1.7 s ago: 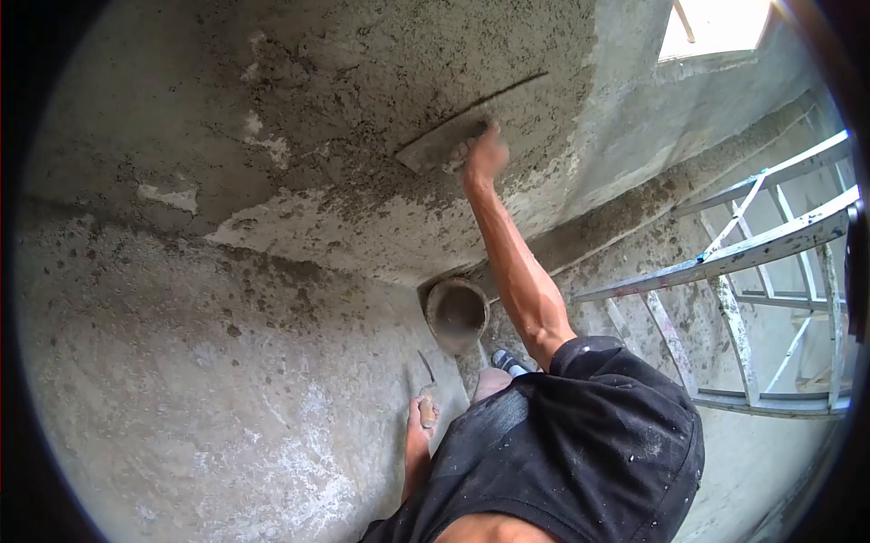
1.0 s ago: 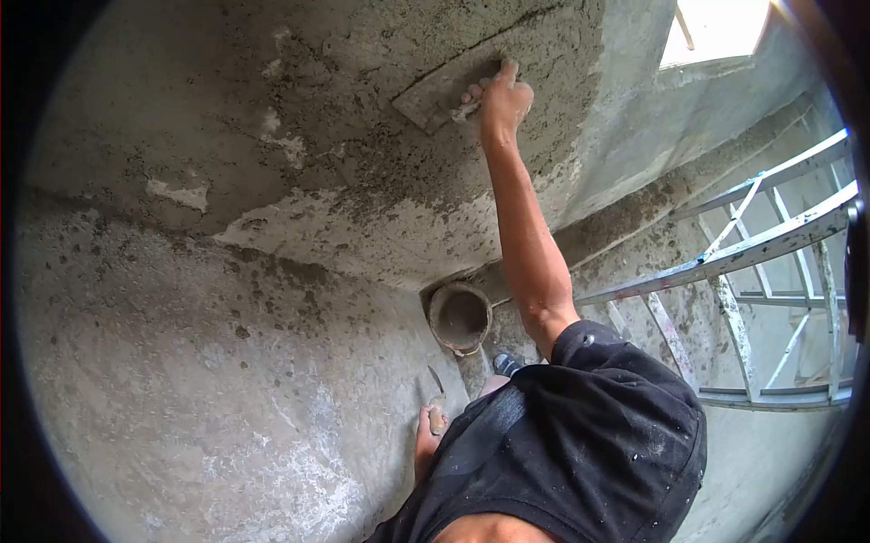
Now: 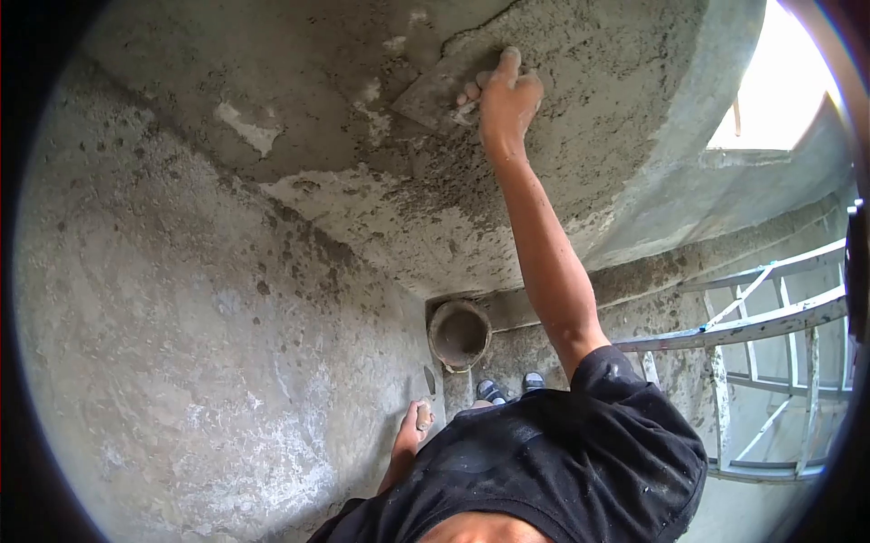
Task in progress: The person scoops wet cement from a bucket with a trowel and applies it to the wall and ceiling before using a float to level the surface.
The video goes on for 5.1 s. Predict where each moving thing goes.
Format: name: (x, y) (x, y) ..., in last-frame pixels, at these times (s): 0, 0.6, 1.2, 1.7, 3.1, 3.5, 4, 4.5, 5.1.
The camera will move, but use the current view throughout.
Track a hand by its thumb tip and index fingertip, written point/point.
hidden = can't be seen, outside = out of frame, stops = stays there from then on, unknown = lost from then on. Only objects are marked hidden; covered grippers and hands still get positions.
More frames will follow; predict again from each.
rectangular plastering float: (476, 65) (419, 52) (358, 75) (426, 83) (482, 97) (453, 13) (562, 85) (422, 59) (448, 101)
pointed trowel with wooden handle: (428, 396) (427, 394) (430, 392) (423, 403) (424, 396) (428, 372) (421, 402) (426, 368) (429, 318)
left hand: (418, 406)/(427, 408) (419, 400)/(424, 401) (420, 398)/(427, 402) (415, 407)/(423, 409) (416, 404)/(424, 407) (416, 380)/(424, 385) (413, 410)/(421, 413) (415, 375)/(423, 380) (433, 342)/(437, 331)
right hand: (508, 55)/(490, 85) (437, 34)/(415, 64) (362, 112)/(395, 96) (415, 89)/(445, 85) (462, 107)/(489, 91) outside (555, 86)/(573, 89) (426, 84)/(445, 60) (446, 122)/(468, 112)

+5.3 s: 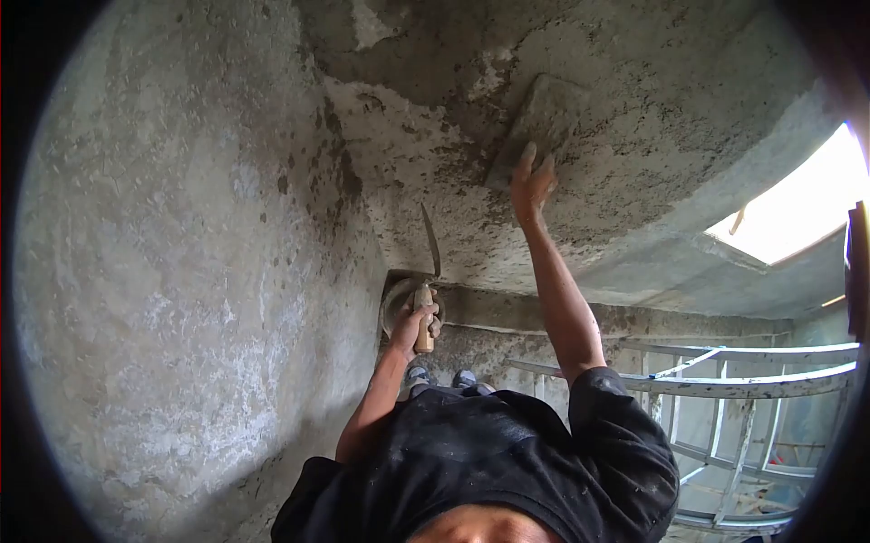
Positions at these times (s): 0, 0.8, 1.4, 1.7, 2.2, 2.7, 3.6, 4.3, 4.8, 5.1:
rectangular plastering float: (538, 133) (485, 106) (563, 70) (550, 51) (545, 54) (636, 0) (554, 96) (580, 105) (679, 114) (718, 123)
pointed trowel with wooden handle: (431, 278) (382, 333) (386, 336) (396, 326) (417, 333) (397, 340) (435, 321) (436, 340) (411, 359) (432, 340)
left hand: (434, 308)/(433, 295) (393, 357)/(388, 348) (395, 361)/(391, 351) (405, 350)/(401, 341) (421, 356)/(417, 345) (405, 367)/(398, 352) (435, 350)/(428, 336) (441, 367)/(433, 353) (415, 384)/(407, 372) (436, 363)/(428, 350)
right hand: (528, 151)/(537, 156) (491, 133)/(514, 121) (568, 83)/(584, 72) (545, 74)/(563, 82) (555, 84)/(574, 68) (631, 4)/outside (579, 91)/(584, 75) (585, 110)/(600, 101) (736, 80)/(743, 82) (729, 136)/(730, 138)

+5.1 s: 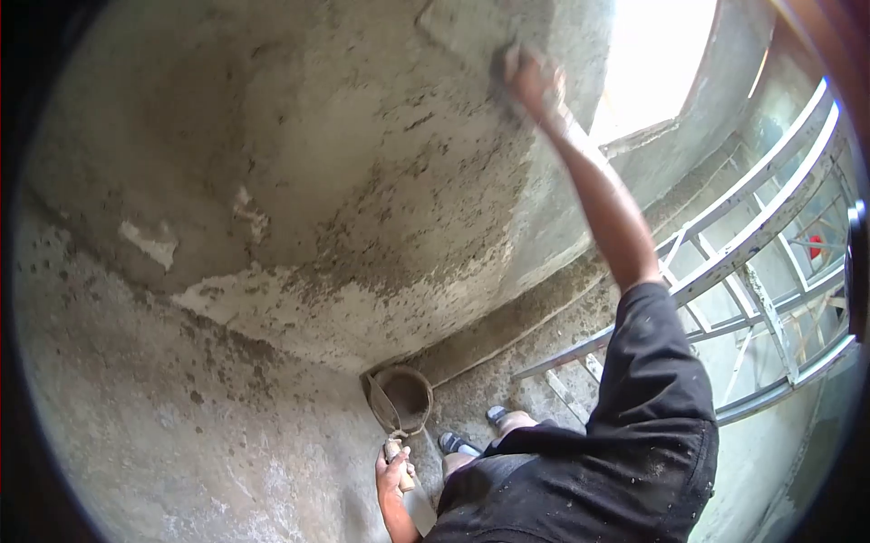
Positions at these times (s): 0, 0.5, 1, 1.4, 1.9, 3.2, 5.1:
rectangular plastering float: (491, 52) (473, 122) (531, 21) (511, 132) (529, 31) (461, 93) (528, 60)
pointed trowel with wooden handle: (394, 433) (434, 374) (419, 409) (431, 387) (437, 393) (430, 395) (430, 396)
left hand: (408, 450)/(399, 442) (446, 397)/(435, 388) (435, 423)/(424, 417) (447, 405)/(435, 399) (454, 413)/(441, 407) (447, 409)/(436, 404) (443, 412)/(433, 407)
right hand: (510, 53)/(516, 52) (487, 143)/(494, 141) (543, 4)/(543, 7) (519, 134)/(517, 135) outside (470, 50)/(474, 60) (517, 14)/(526, 20)

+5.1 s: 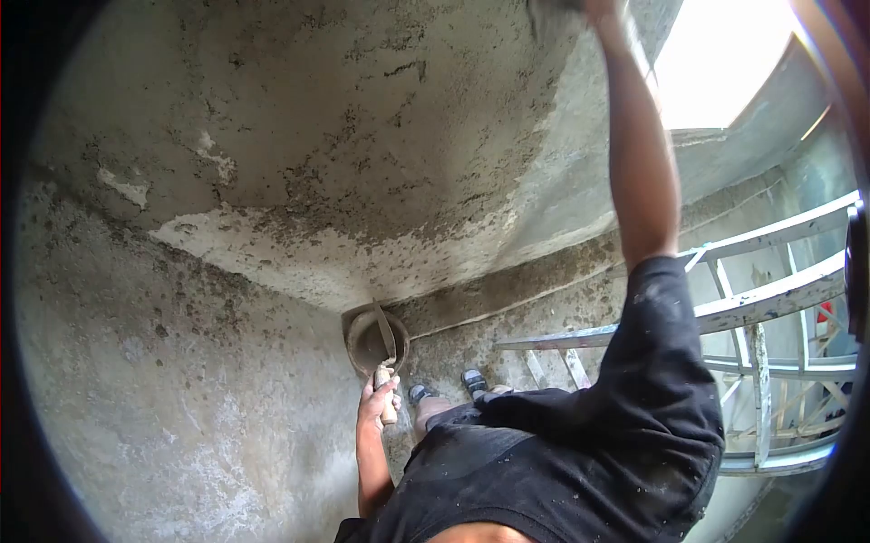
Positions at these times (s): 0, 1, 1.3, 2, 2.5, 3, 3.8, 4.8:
rectangular plastering float: (557, 14) (512, 96) (501, 117) (510, 142) (474, 222) (594, 2) (506, 60) (494, 152)
pointed trowel with wooden handle: (387, 360) (403, 348) (402, 350) (383, 381) (380, 413) (393, 376) (389, 395) (369, 398)
left hand: (396, 380)/(390, 372) (412, 367)/(406, 359) (410, 368)/(403, 361) (397, 401)/(390, 393) (394, 426)/(388, 422) (409, 395)/(400, 387) (406, 413)/(400, 406) (382, 414)/(377, 413)
right hand: outside outside (516, 127)/(521, 128) (520, 157)/(508, 175) (475, 231)/(473, 237) outside (527, 70)/(537, 73) (488, 169)/(509, 168)

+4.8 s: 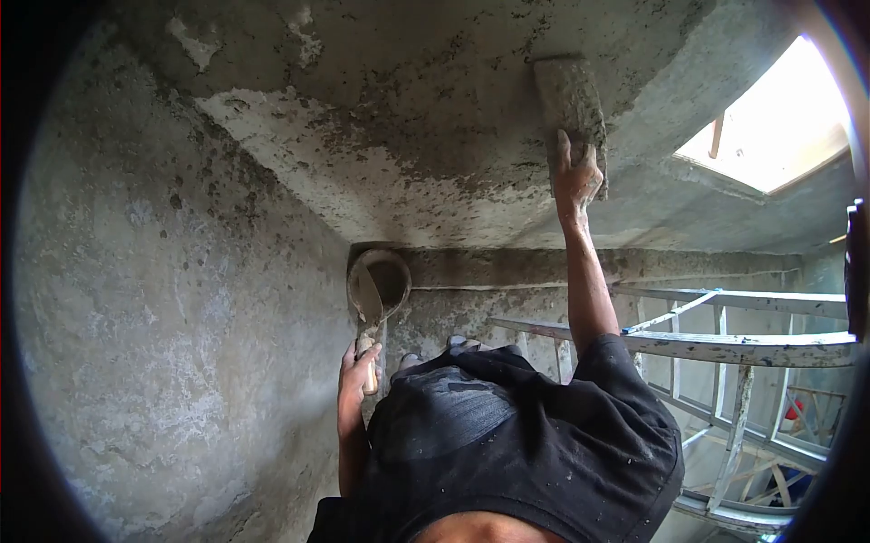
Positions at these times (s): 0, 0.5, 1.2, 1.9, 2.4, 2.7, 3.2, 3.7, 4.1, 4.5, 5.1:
rectangular plastering float: (572, 125) (567, 129) (625, 77) (518, 76) outside (510, 80) outside (476, 106) outside (424, 100) (447, 162)
pointed trowel with wooden handle: (370, 327) (371, 340) (370, 353) (375, 334) (340, 356) (352, 317) (345, 329) (334, 335) (326, 349) (329, 331) (329, 359)
left hand: (378, 346)/(372, 344) (381, 357)/(374, 356) (381, 370)/(374, 367) (384, 355)/(376, 346) (352, 371)/(345, 368) (360, 340)/(355, 330) (353, 351)/(348, 343) (341, 358)/(337, 346) (335, 367)/(332, 365) (339, 351)/(334, 348) (342, 386)/(336, 377)
right hand: (563, 137)/(579, 144) (558, 136)/(571, 151) (624, 90)/(632, 91) (529, 92)/(542, 92) outside (514, 95)/(528, 91) unknown

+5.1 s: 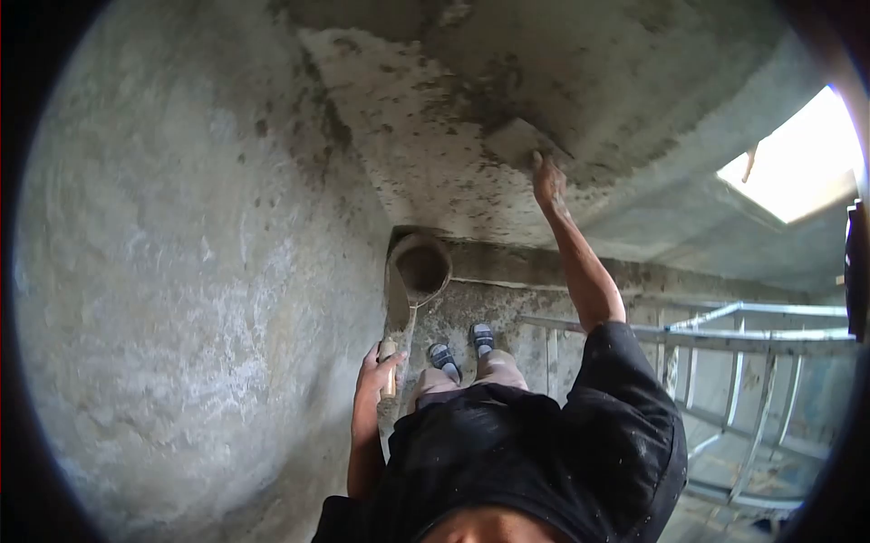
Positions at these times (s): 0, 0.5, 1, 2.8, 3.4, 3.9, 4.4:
rectangular plastering float: (533, 151) (690, 120) (694, 96) hidden (534, 204) (665, 120) hidden
pointed trowel with wooden handle: (393, 331) (415, 311) (465, 278) (422, 311) (412, 329) (423, 315) hidden
left hand: (406, 360)/(396, 351) (423, 332)/(412, 324) (471, 299)/(460, 294) (427, 331)/(418, 326) (416, 347)/(404, 345) (429, 337)/(419, 332) unknown
right hand: (537, 163)/(543, 171) (694, 115)/(699, 108) (726, 56)/(722, 57) (688, 44)/(687, 49) (532, 209)/(540, 210) (658, 139)/(659, 139) unknown

